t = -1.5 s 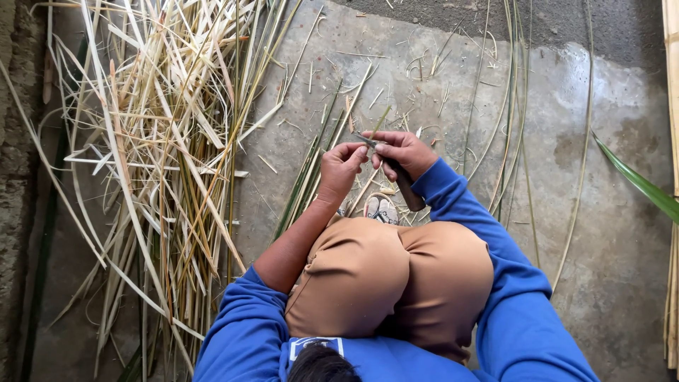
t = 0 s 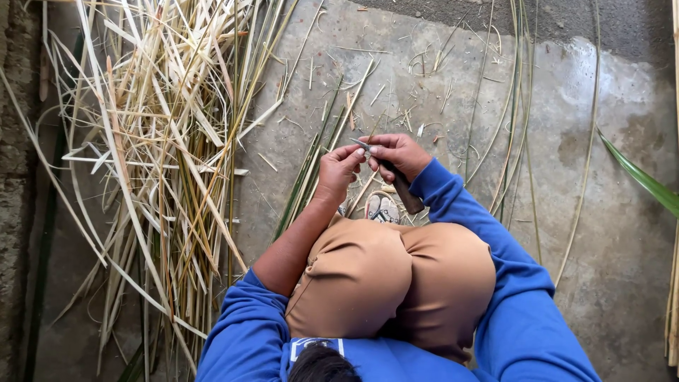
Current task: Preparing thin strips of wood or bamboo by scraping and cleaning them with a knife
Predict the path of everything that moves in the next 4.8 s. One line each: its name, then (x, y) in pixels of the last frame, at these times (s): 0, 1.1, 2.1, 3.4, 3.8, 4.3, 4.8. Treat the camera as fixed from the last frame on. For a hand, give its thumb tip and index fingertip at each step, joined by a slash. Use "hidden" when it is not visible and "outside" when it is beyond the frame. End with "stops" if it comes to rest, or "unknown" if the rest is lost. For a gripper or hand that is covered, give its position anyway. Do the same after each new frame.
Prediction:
small knife with dark wooden handle: (395, 174) (396, 171) (399, 170) (405, 163) (430, 148) (401, 208) (433, 154)
thin green bamboo strip: (364, 155) (366, 156) (366, 158) (364, 156) (361, 158) (368, 129) (381, 121)
left hand: (361, 151)/(361, 146) (362, 157)/(364, 153) (362, 157)/(366, 156) (363, 159)/(363, 154) (360, 160)/(362, 156) (374, 132)/(374, 119) (381, 117)/(383, 114)
right hand: (374, 149)/(367, 139) (380, 146)/(374, 140) (381, 147)/(378, 143) (391, 135)/(388, 131) (424, 113)/(422, 104) (386, 195)/(380, 195) (432, 129)/(429, 137)

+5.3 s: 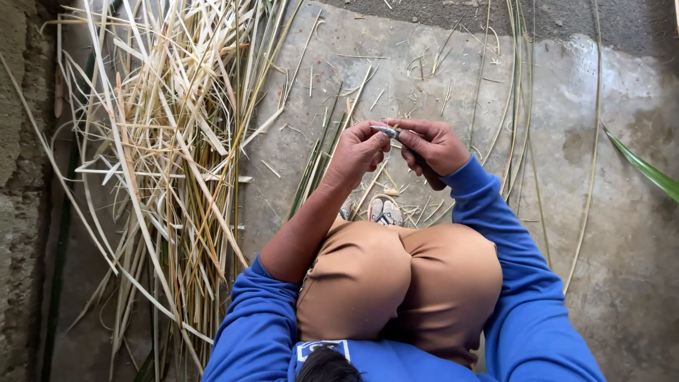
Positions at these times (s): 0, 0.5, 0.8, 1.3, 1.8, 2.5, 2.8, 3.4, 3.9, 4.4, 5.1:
small knife with dark wooden handle: (414, 154) (417, 155) (462, 132) (411, 163) (414, 162) (426, 160) (410, 164) (438, 155) (416, 156) (404, 167) (404, 165)
thin green bamboo strip: (380, 134) (382, 144) (383, 151) (381, 145) (382, 144) (378, 140) (377, 140) (377, 134) (378, 150) (374, 142) (376, 142)
left hand: (386, 131)/(388, 130) (384, 143)/(387, 140) (385, 151)/(386, 150) (380, 141)/(381, 140) (381, 141)/(381, 142) (374, 138)/(377, 135) (376, 136)/(378, 138) (376, 134)/(374, 125) (375, 153)/(376, 148) (374, 148)/(375, 143) (376, 151)/(378, 150)
right hand: (404, 132)/(392, 121) (407, 140)/(395, 118) (466, 96)/(459, 84) (400, 140)/(389, 122) (402, 139)/(396, 115) (415, 134)/(410, 107) (398, 141)/(392, 116) (430, 117)/(423, 105) (408, 130)/(397, 118) (394, 144)/(387, 132) (392, 142)/(387, 135)

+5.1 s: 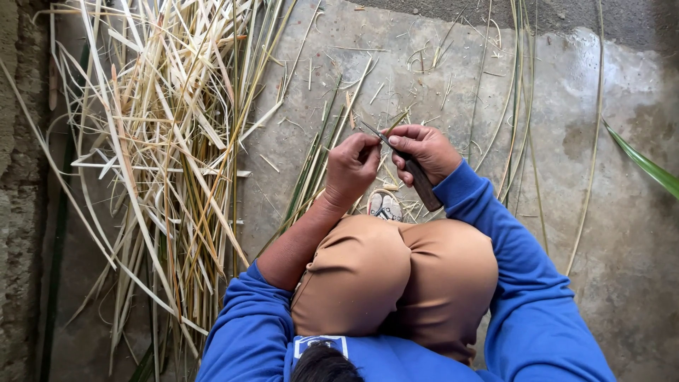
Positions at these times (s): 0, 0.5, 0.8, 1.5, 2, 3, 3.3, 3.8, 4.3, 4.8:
small knife with dark wooden handle: (406, 162) (406, 164) (405, 163) (408, 165) (412, 174) (402, 181) stops
thin green bamboo strip: (378, 139) (375, 140) (373, 142) (372, 143) (362, 131) (355, 161) (356, 164) (354, 157) (360, 132) (359, 137)
left hand: (378, 147)/(379, 146) (376, 146)/(378, 142) (378, 144)/(374, 147) (374, 142)/(373, 143) (365, 131)/(368, 130) (368, 128)/(374, 117) (371, 127)/(377, 116) (367, 115)/(375, 108) (372, 83)/(372, 105) (362, 67)/(364, 108)
right hand: (394, 139)/(389, 131) (391, 141)/(388, 133) (391, 138)/(390, 134) (394, 142)/(390, 134) (404, 159)/(404, 150) (385, 111)/(378, 102) (392, 111)/(393, 102) (392, 116)/(394, 107) (390, 108)/(392, 101) (393, 106)/(394, 103)

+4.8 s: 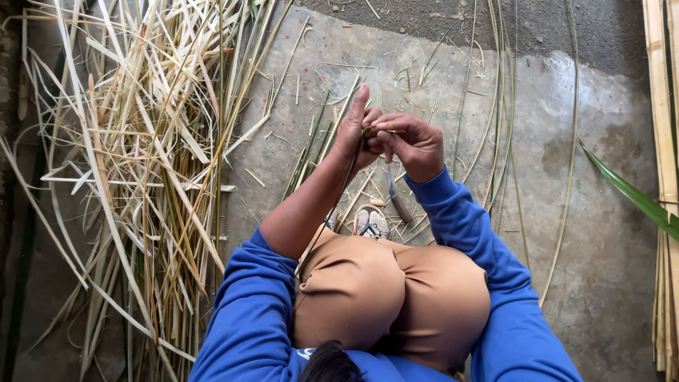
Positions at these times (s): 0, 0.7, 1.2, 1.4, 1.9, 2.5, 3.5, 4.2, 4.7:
thin green bamboo strip: (358, 155) (357, 160) (359, 155) (361, 156) (361, 155) (364, 145) (373, 134) (363, 147) (370, 138)
left hand: (362, 84)/(363, 125) (349, 94)/(353, 124) (357, 84)/(374, 112) (364, 94)/(375, 118) (361, 95)/(365, 115) (367, 92)/(372, 111) (377, 86)/(381, 104) (357, 85)/(361, 98) (370, 79)/(373, 102)
right hand: (392, 125)/(394, 122) (392, 126)/(401, 121) (370, 146)/(375, 138) (375, 133)/(380, 126) (369, 147)/(374, 137) (375, 132)/(380, 124) (383, 121)/(391, 112) (368, 150)/(374, 140) (375, 135)/(382, 124)

